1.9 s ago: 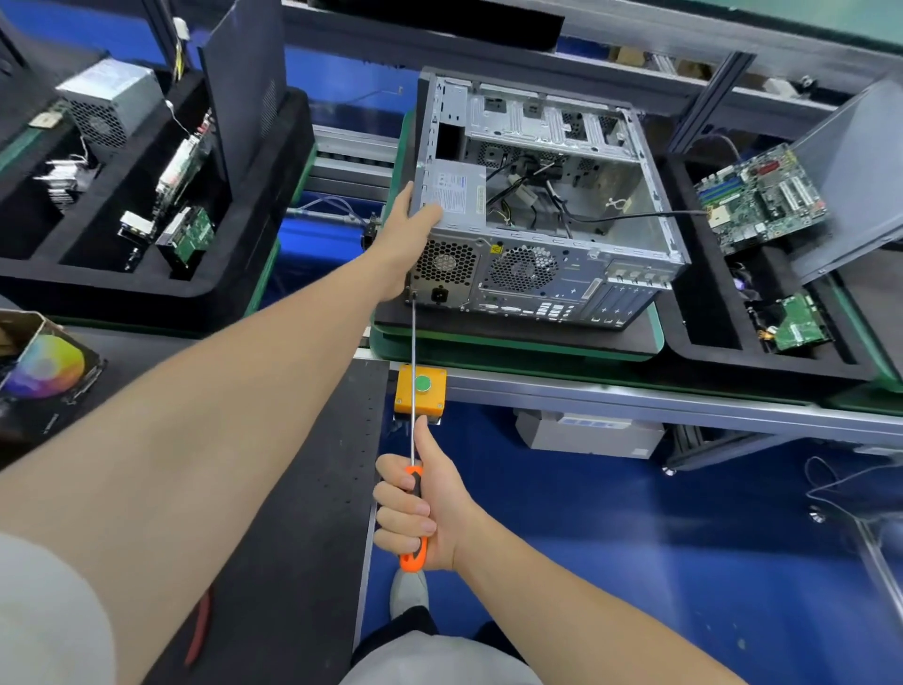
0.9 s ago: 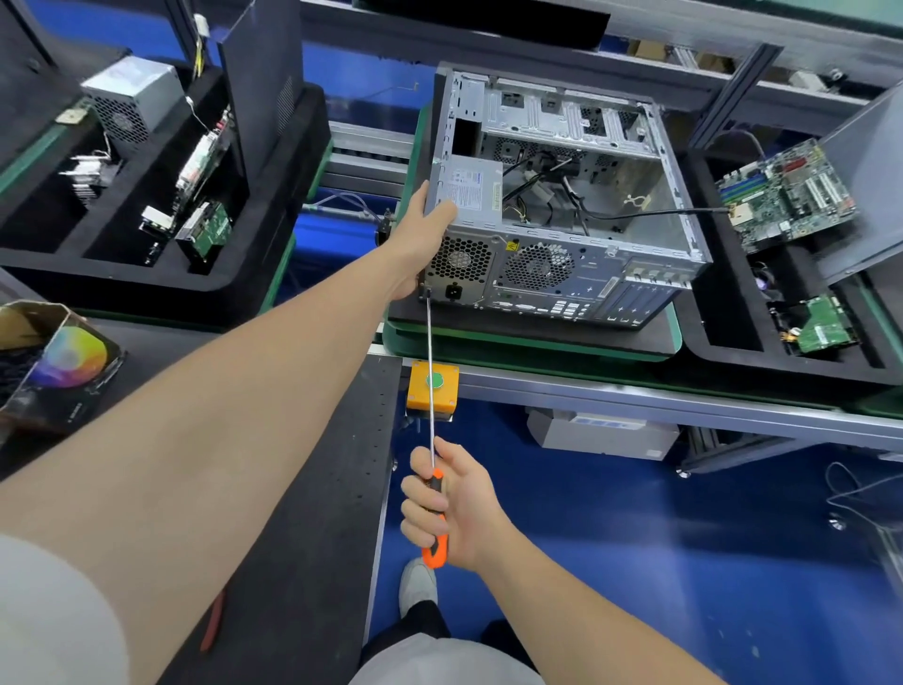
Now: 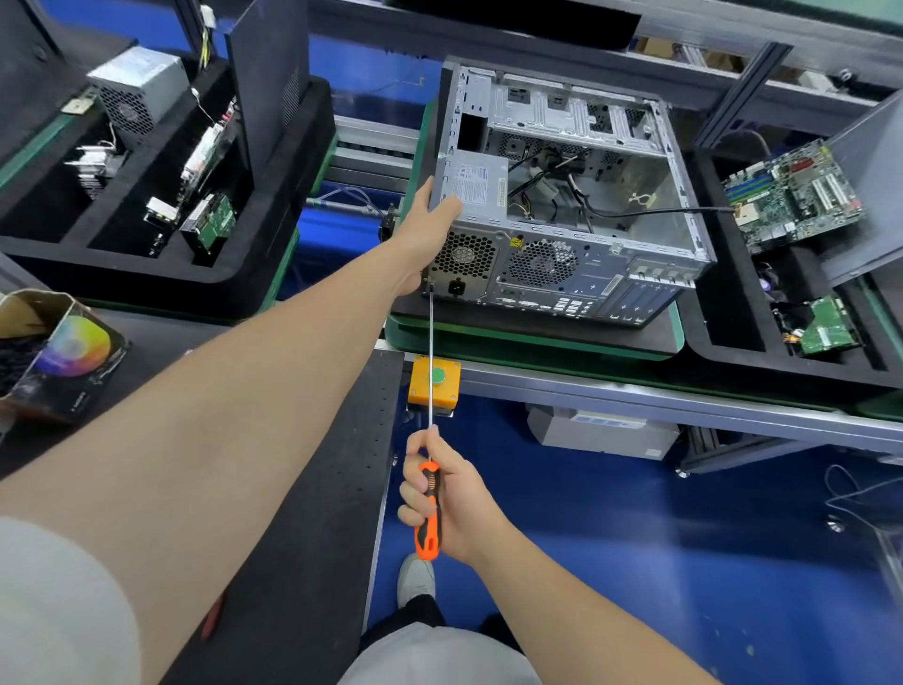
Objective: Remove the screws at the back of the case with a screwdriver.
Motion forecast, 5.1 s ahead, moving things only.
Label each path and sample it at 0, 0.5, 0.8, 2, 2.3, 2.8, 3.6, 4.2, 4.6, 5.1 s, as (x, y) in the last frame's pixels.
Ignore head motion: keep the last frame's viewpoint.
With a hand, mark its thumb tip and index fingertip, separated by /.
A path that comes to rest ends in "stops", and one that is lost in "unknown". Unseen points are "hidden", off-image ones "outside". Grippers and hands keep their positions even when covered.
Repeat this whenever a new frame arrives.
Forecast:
long screwdriver with orange and black handle: (430, 452) (439, 449) (450, 449) (462, 453) (488, 441) (468, 449) (471, 442) (436, 449) stops
left hand: (458, 208)/(437, 181) (456, 210)/(436, 186) (457, 210)/(435, 185) (459, 213)/(434, 189) (458, 213)/(433, 189) (458, 213)/(433, 188) (435, 191)/(431, 212) (430, 313)/(447, 304) stops
right hand: (424, 429)/(402, 458) (434, 416)/(425, 450) (451, 408)/(428, 434) (448, 371)/(422, 373) (473, 384)/(462, 395) (446, 374)/(431, 380) (454, 362)/(433, 366) (433, 373)/(423, 407) (431, 388)/(426, 439) (438, 390)/(408, 435)

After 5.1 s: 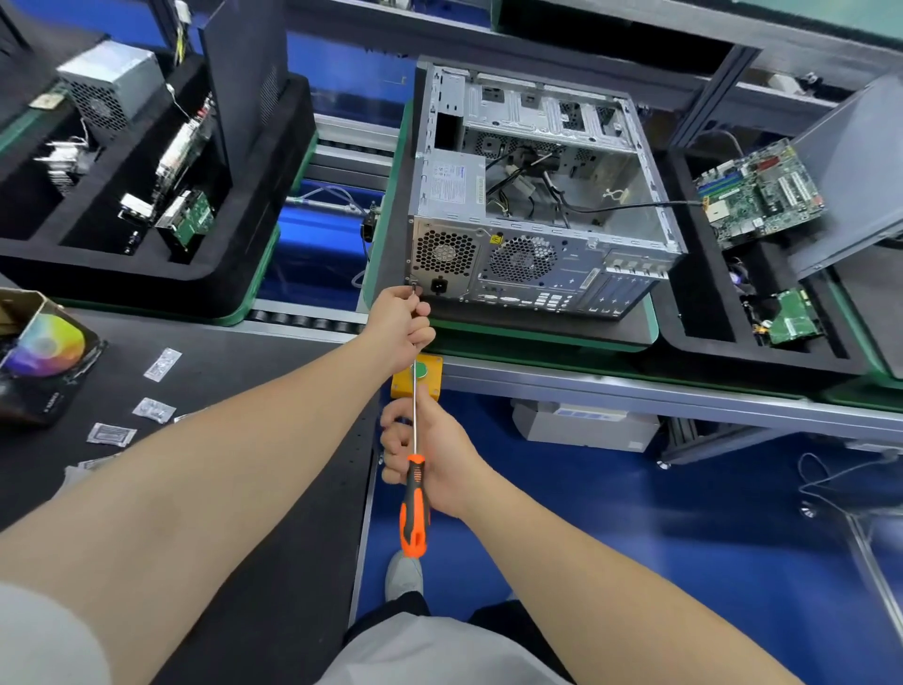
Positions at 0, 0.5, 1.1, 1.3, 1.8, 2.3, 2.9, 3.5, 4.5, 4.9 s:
long screwdriver with orange and black handle: (416, 446) (423, 444) (432, 444) (430, 446) (435, 443) (438, 444) (434, 443) (428, 445) (436, 444) (446, 440)
right hand: (419, 382)/(389, 426) (421, 394)/(409, 430) (427, 392)/(417, 425) (418, 392)/(423, 425) (436, 398)/(418, 430) (426, 386)/(426, 419) (430, 392)/(419, 429) (415, 388)/(398, 417) (427, 380)/(417, 411) (436, 413)/(439, 411)

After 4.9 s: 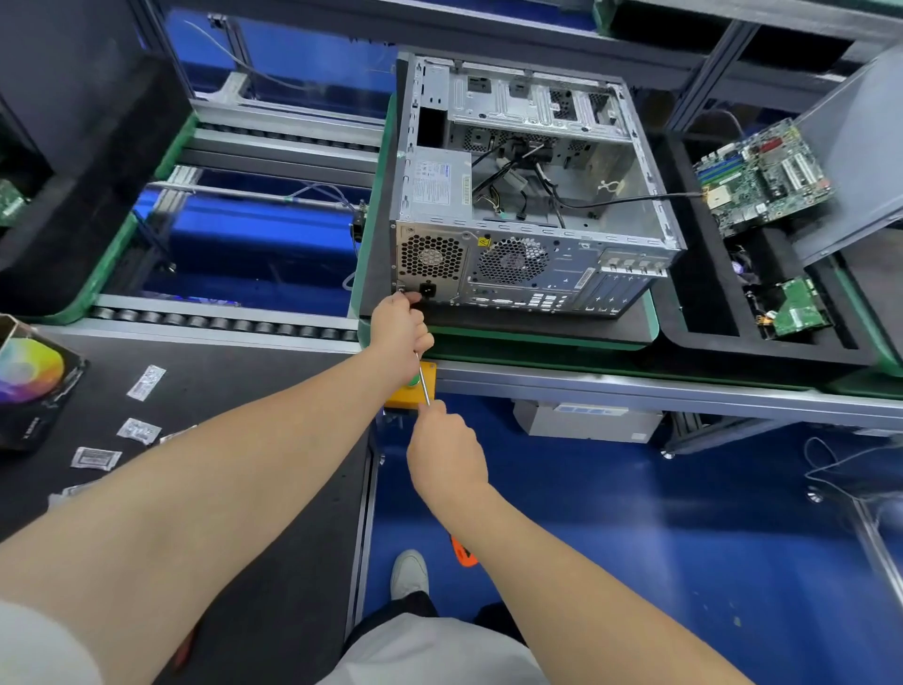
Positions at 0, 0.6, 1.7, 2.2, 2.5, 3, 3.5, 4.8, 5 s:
long screwdriver with orange and black handle: (440, 452) (427, 459) (425, 458) (435, 451) (437, 450) (423, 456) (415, 456) (430, 456) (431, 455)
right hand: (429, 424)/(432, 422) (412, 391)/(399, 420) (407, 389)/(396, 419) (423, 401)/(415, 430) (425, 404)/(414, 431) (415, 404)/(396, 431) (411, 389)/(399, 430) (419, 389)/(400, 420) (420, 394)/(403, 424)

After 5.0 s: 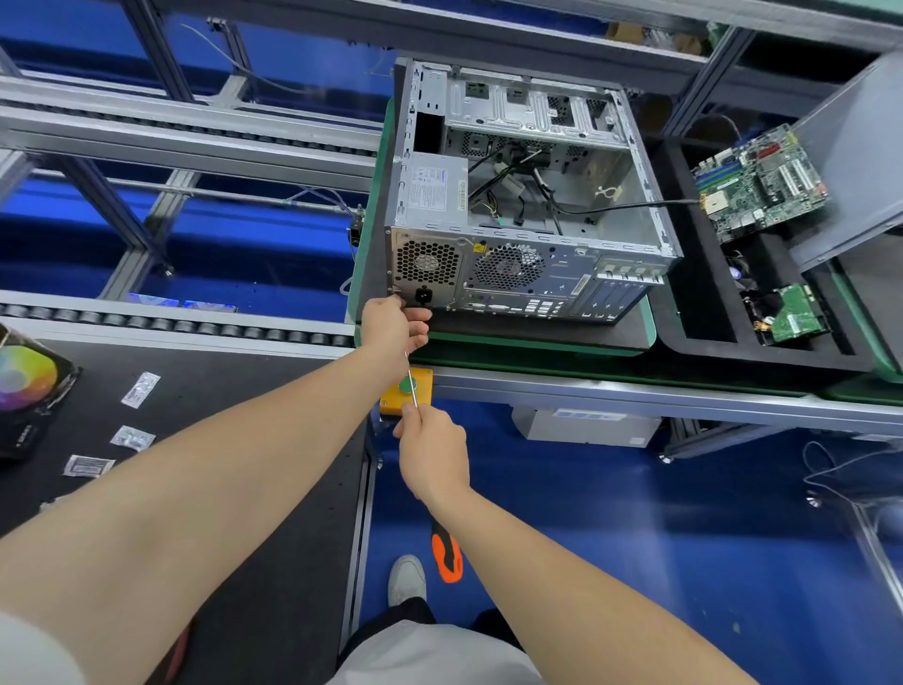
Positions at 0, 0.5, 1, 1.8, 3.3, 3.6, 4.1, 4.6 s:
long screwdriver with orange and black handle: (427, 463) (471, 435) (695, 358) (727, 328) (452, 461) (461, 465) stops
left hand: (393, 305)/(404, 302) (448, 319)/(461, 320) (668, 332)/(666, 333) (727, 264)/(731, 291) (436, 331)/(454, 328) (454, 331)/(451, 321) (450, 330)/(444, 326) (447, 328)/(441, 324)
right hand: (416, 402)/(399, 432) (461, 402)/(466, 441) (690, 342)/(671, 368) (735, 300)/(715, 320) (450, 410)/(451, 455) (460, 414)/(463, 458) (458, 415)/(457, 457) (455, 411)/(455, 451)

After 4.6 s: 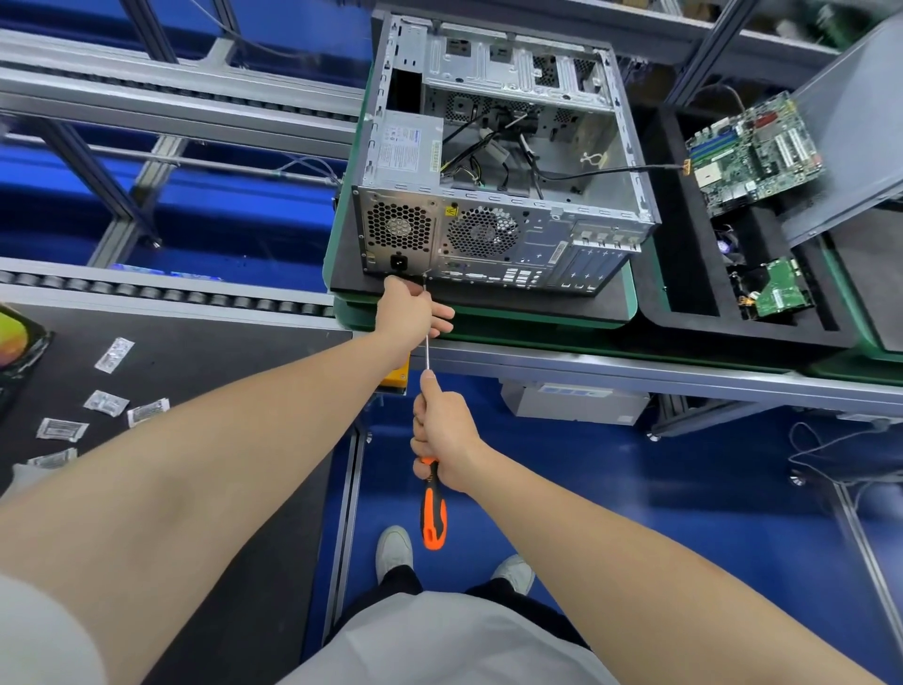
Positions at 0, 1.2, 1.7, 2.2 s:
left hand: (423, 295)/(418, 292) (422, 310)/(433, 311) stops

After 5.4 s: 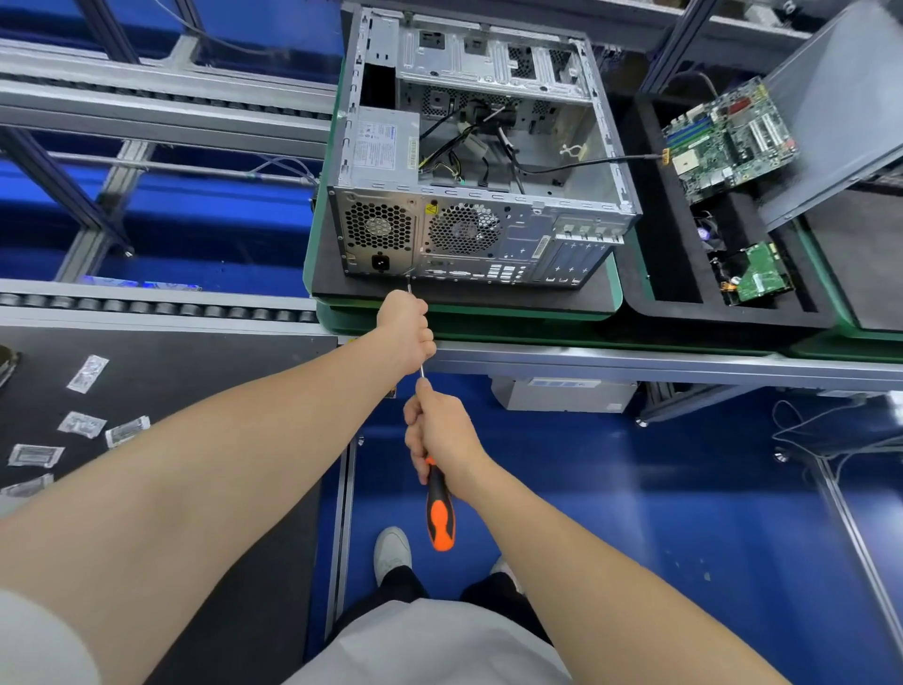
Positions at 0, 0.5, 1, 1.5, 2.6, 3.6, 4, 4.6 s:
long screwdriver with orange and black handle: (430, 441) (425, 440) (458, 431) (440, 439) (439, 440) (438, 440) (438, 440) (466, 433)
right hand: (431, 389)/(412, 418) (412, 377)/(404, 413) (445, 385)/(444, 407) (424, 376)/(412, 407) (426, 368)/(414, 412) unknown

